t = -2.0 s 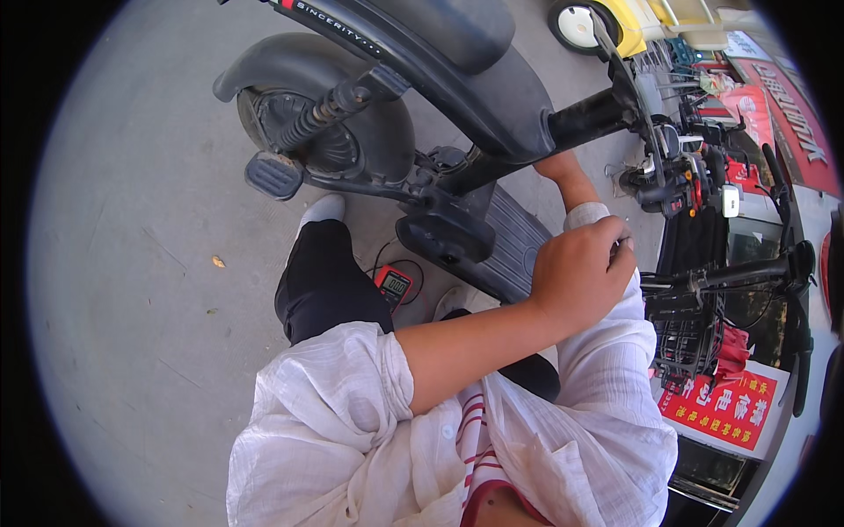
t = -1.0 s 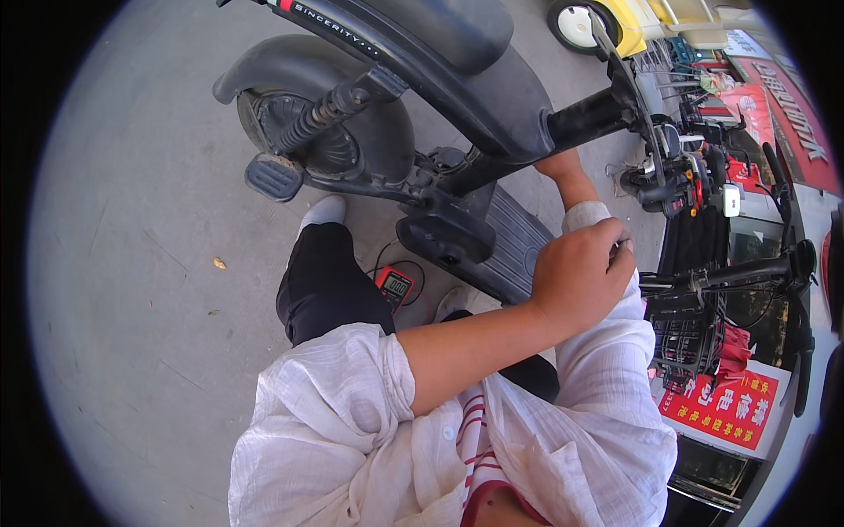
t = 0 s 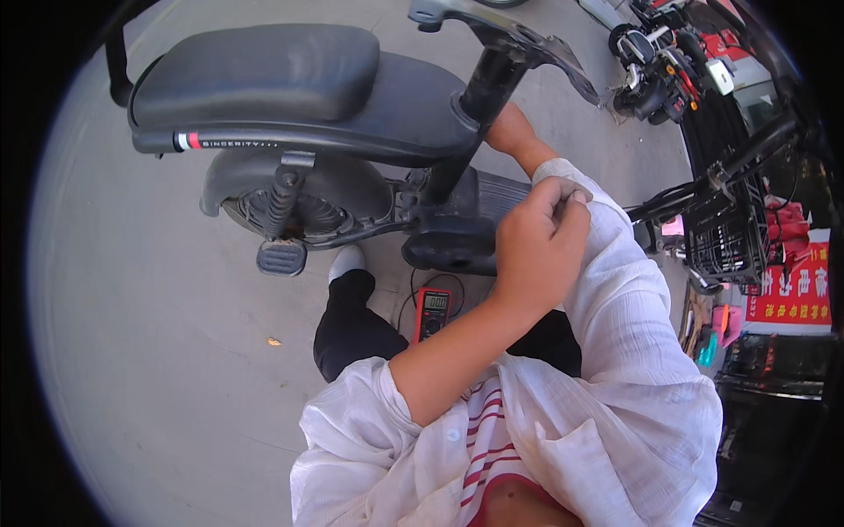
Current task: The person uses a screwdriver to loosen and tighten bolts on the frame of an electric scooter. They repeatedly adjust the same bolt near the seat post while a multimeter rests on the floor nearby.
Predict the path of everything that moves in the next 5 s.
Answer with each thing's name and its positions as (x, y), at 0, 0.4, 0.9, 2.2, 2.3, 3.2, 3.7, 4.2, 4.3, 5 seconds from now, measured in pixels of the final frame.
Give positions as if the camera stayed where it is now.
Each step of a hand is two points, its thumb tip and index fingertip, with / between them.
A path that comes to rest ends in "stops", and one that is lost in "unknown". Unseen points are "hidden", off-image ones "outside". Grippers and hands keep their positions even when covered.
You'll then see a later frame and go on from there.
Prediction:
screwdriver: hidden (449, 120) (437, 142) (410, 119) (418, 124) (413, 122) (412, 124) (419, 126) stops
left hand: (575, 198)/(581, 200) (525, 185)/(517, 171) (450, 123)/(434, 115) (424, 98)/(401, 97) (428, 103)/(407, 109) (428, 99)/(408, 102) (426, 106)/(402, 103) (416, 131)/(407, 107) (416, 130)/(409, 107) (412, 128)/(415, 110)
right hand: (472, 119)/(469, 109) (436, 130)/(441, 120) (479, 203)/(481, 198) (498, 271)/(501, 247) (500, 269)/(504, 247) (502, 269)/(502, 247) (500, 272)/(499, 250) (495, 276)/(488, 252) (493, 274)/(487, 251) (498, 272)/(496, 253)

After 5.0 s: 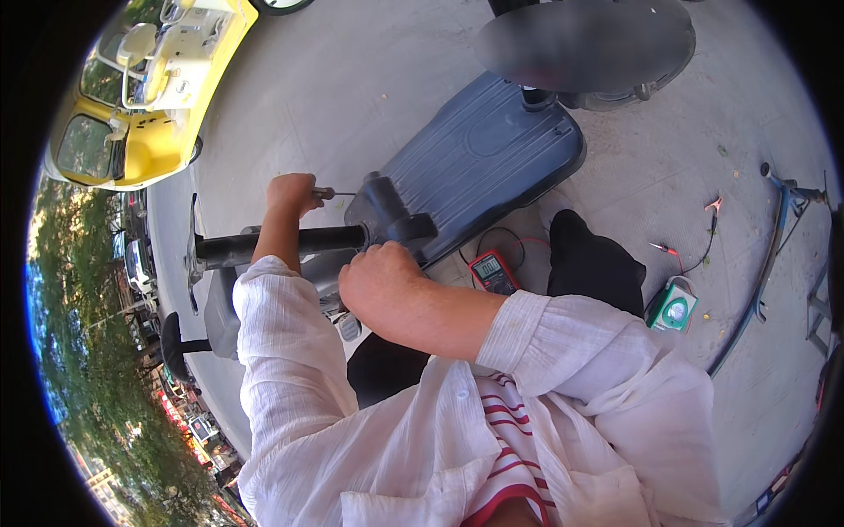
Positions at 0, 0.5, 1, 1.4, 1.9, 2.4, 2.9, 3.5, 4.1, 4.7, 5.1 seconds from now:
screwdriver: (324, 194) (326, 195) (318, 174) (348, 312) (362, 305) (361, 298) (352, 285) (347, 285) (352, 286) (352, 297) (349, 299)
left hand: (316, 205)/(306, 194) (318, 205)/(310, 194) (316, 191)/(302, 180) (355, 321)/(346, 308) (366, 314)/(355, 302) (362, 309)/(352, 295) (354, 290)/(344, 291) (357, 291)/(347, 286) (358, 286)/(359, 290) (361, 301)/(357, 303) (355, 304)/(354, 305)
right hand: (375, 302)/(368, 284) (384, 306)/(371, 286) (341, 194)/(372, 180) (351, 202)/(378, 188) (353, 206)/(383, 193) (353, 209)/(381, 197) (345, 241)/(366, 221) (344, 249)/(358, 228) (349, 218)/(373, 201) (591, 91)/(601, 49) (594, 90)/(603, 48)

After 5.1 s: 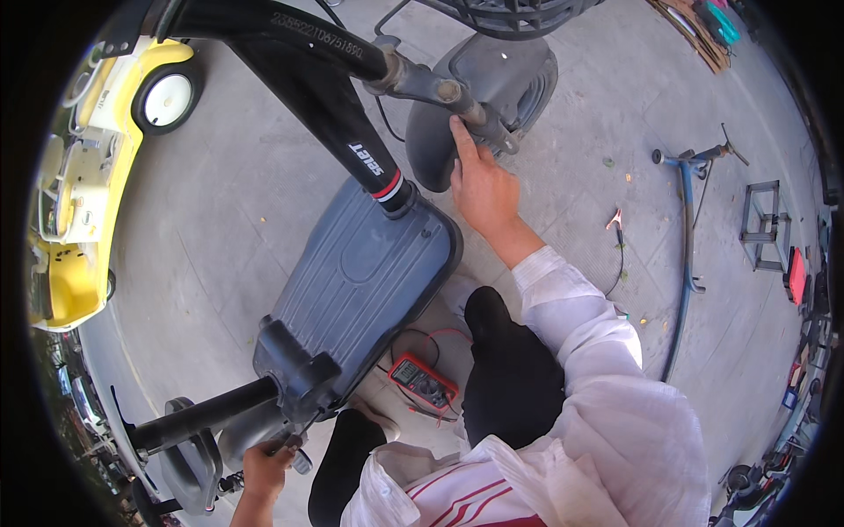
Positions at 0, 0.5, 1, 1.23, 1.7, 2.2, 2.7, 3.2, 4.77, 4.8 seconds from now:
right hand: (459, 170)/(459, 120) (456, 174)/(454, 130) (455, 177)/(460, 132) (455, 176)/(462, 137) (457, 177)/(464, 139) (497, 148)/(501, 146) (499, 140)/(499, 144) stops

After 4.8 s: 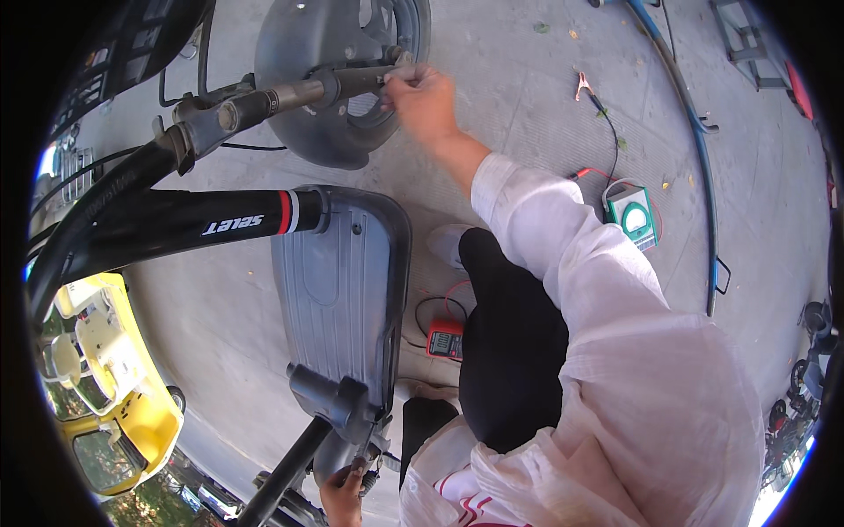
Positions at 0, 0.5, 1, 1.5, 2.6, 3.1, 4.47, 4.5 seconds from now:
screwdriver: (353, 469) (354, 467) (358, 466) (357, 467) (355, 465) (355, 465) (345, 449) (343, 449)
small metal screw: (382, 79) (389, 79) (305, 0) (305, 3) (305, 1) (307, 6) hidden hidden
left hand: (357, 469)/(356, 468) (355, 468)/(356, 466) (360, 469)/(362, 466) (356, 470)/(357, 464) (358, 468)/(359, 467) (358, 469)/(359, 468) (350, 453)/(339, 455) (350, 452)/(339, 454)
right hand: (385, 73)/(387, 81) (396, 78)/(399, 86) (339, 19)/(325, 4) (333, 11)/(321, 4) (332, 14)/(323, 5) (332, 16)/(321, 7) outside outside

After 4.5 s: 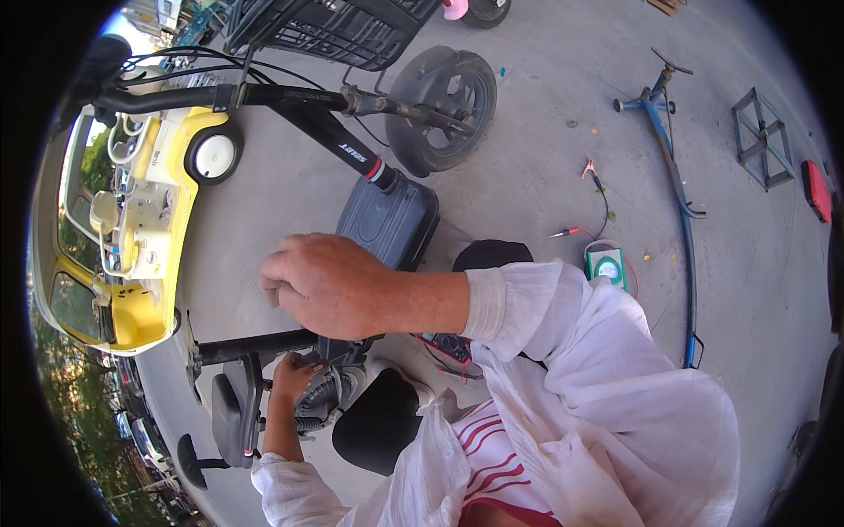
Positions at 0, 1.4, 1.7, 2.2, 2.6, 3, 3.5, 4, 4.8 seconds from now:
left hand: (318, 367)/(308, 367) (302, 365)/(294, 360) (299, 362)/(292, 364) (299, 366)/(295, 366) (299, 359)/(296, 354) (294, 359)/(291, 354) (296, 355)/(290, 355) (298, 362)/(290, 354) (300, 355)/(295, 351)
right hand: (289, 288)/(287, 293) (311, 323)/(315, 315) (302, 335)/(313, 322) (308, 339)/(315, 329) (315, 339)/(321, 327) (316, 337)/(326, 325) (321, 339)/(325, 328) stops

